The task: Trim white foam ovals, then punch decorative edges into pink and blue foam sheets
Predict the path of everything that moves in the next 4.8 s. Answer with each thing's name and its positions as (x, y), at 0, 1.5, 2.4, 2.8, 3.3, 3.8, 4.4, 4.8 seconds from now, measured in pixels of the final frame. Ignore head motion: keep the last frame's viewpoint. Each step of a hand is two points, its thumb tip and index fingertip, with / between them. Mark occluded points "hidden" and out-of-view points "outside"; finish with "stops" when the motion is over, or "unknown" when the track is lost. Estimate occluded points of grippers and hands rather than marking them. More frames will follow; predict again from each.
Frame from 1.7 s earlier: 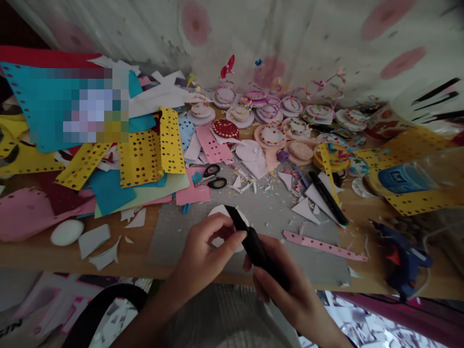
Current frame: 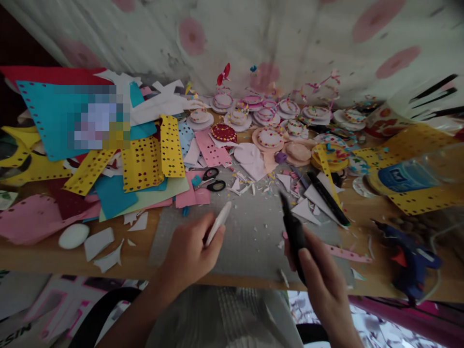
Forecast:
black utility knife: (294, 234) (251, 246) (270, 215) (262, 204) (286, 215) stops
larger white foam oval: (218, 223) (227, 224) (195, 222) (185, 236) (190, 242) (194, 248) (199, 249) (204, 233)
smaller white foam oval: (247, 155) (247, 155) (247, 155) (247, 155) (239, 152) (249, 155) (290, 270) (223, 234)
left hand: (222, 226)/(215, 238) (224, 233)/(220, 248) (195, 222)/(201, 223) (179, 238)/(182, 224) unknown
right hand: (296, 251)/(290, 227) (265, 260)/(250, 237) (287, 229)/(278, 209) (280, 214)/(268, 201) (235, 158)/(240, 149) (246, 167)/(249, 145) (275, 268)/(293, 257) (226, 255)/(235, 243)

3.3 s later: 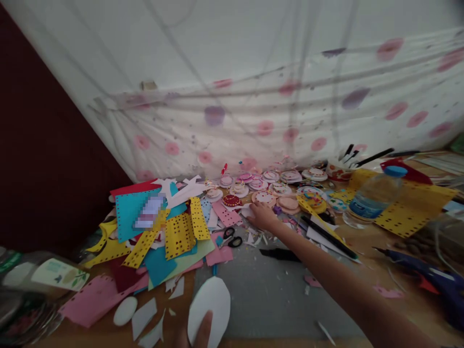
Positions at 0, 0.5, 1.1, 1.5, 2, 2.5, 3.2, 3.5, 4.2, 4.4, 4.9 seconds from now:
larger white foam oval: (226, 294) (231, 302) (235, 295) (236, 281) (255, 266) (253, 269) stops
smaller white foam oval: (248, 211) (255, 211) (292, 271) (249, 268) (278, 251) (277, 249) (252, 274) (252, 274) (256, 274) (254, 272) (251, 271)
right hand: (247, 216)/(249, 209) (256, 220)/(254, 205) (295, 290)/(302, 275) (258, 294)/(261, 279) (285, 248)/(286, 246) (283, 249)/(288, 254) (272, 272)/(266, 271) (301, 274)/(282, 265) (285, 281)/(268, 274) (286, 285)/(267, 276) (302, 260)/(296, 250)

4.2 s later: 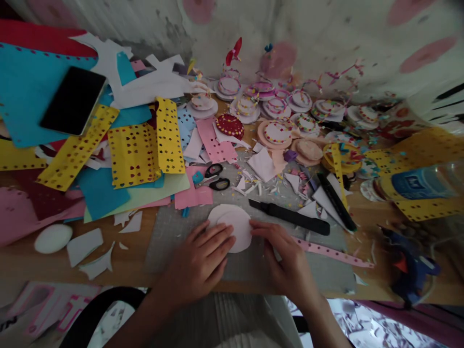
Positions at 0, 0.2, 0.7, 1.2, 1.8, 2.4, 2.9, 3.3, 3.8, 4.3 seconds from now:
black utility knife: (291, 217) (291, 217) (289, 215) (289, 247) (273, 242) (268, 247) (312, 230) (306, 212) (312, 225) (312, 225)
tiny white foam scrap: hidden hidden (273, 236) (273, 236) (273, 236) (273, 236) (273, 236) (273, 236) (274, 236) (285, 252)
left hand: (224, 257)/(239, 240) (223, 253)/(236, 239) (220, 253)/(235, 238) (225, 258)/(233, 235) (221, 251)/(231, 234) (230, 247)/(231, 237) (228, 244)/(230, 237) (228, 241)/(232, 225) (229, 237)/(235, 214) (284, 257)/(294, 258)
right hand: (268, 245)/(250, 236) (267, 250)/(249, 239) (292, 223)/(290, 210) (298, 263)/(289, 231) (301, 261)/(256, 236) (300, 277)/(253, 240) (320, 246)/(304, 217) (314, 233)/(303, 215) (280, 238)/(275, 236) (287, 254)/(290, 256)

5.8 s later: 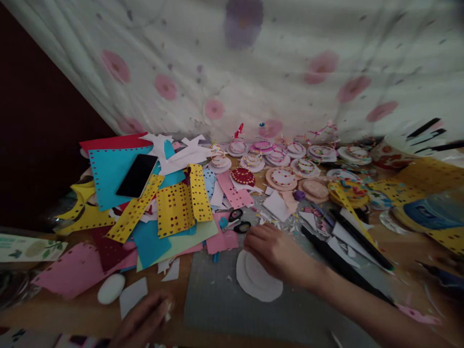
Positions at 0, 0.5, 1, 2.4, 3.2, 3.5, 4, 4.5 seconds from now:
smaller white foam oval: (260, 269) (260, 269) (260, 269) (278, 284) (260, 279) (256, 275) (254, 270) (266, 294)
black-handled scissors: (234, 223) (238, 223) (298, 237) (306, 265) (318, 260) (305, 288) (312, 297) (310, 293)
right hand: (248, 247)/(248, 253) (245, 224)/(241, 222) (301, 244)/(298, 234) (287, 278)/(286, 265) (307, 272)/(294, 267) (299, 300)/(295, 294) (314, 314)/(323, 314) (313, 307)/(328, 316)

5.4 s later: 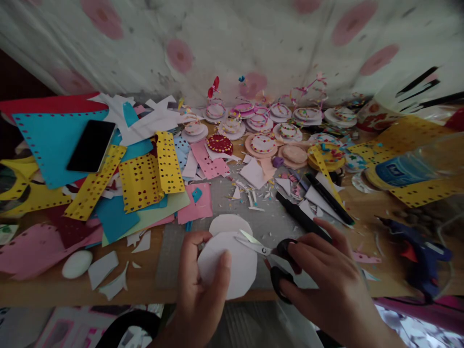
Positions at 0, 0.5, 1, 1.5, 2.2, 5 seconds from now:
smaller white foam oval: (228, 265) (226, 258) (230, 251) (231, 257) (226, 257) (237, 231)
black-handled scissors: (271, 255) (279, 252) (267, 253) (268, 252) (263, 267) (363, 207)
left hand: (222, 248)/(210, 240) (220, 243)/(208, 236) (234, 249)/(225, 250) (233, 250)/(223, 248) (224, 241)/(211, 231) (237, 250)/(240, 216)
right hand: (285, 267)/(296, 275) (279, 251)/(291, 266) (277, 266)/(282, 264) (283, 257)/(283, 263) (259, 293)/(266, 297) (354, 209)/(363, 222)

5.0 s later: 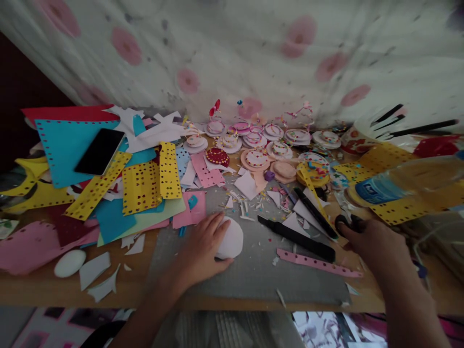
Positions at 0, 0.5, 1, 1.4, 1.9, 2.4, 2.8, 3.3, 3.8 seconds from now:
smaller white foam oval: (228, 239) (225, 233) (223, 228) (223, 228) (223, 228) (223, 228) (228, 226) (224, 226) (224, 226)
black-handled scissors: (347, 222) (335, 220) (324, 218) (265, 232) (352, 213) (332, 206) stops
blue hot glue gun: (419, 270) (419, 270) (419, 270) (419, 270) (419, 270) (419, 270) (405, 252) (375, 275) (307, 266)
left hand: (227, 257)/(232, 224) (221, 252)/(228, 224) (218, 260)/(226, 233) (221, 253)/(230, 232) (221, 257)/(232, 236) (207, 250)/(219, 231) (231, 247)/(242, 233) (245, 254)/(249, 250) (254, 247)/(255, 246)

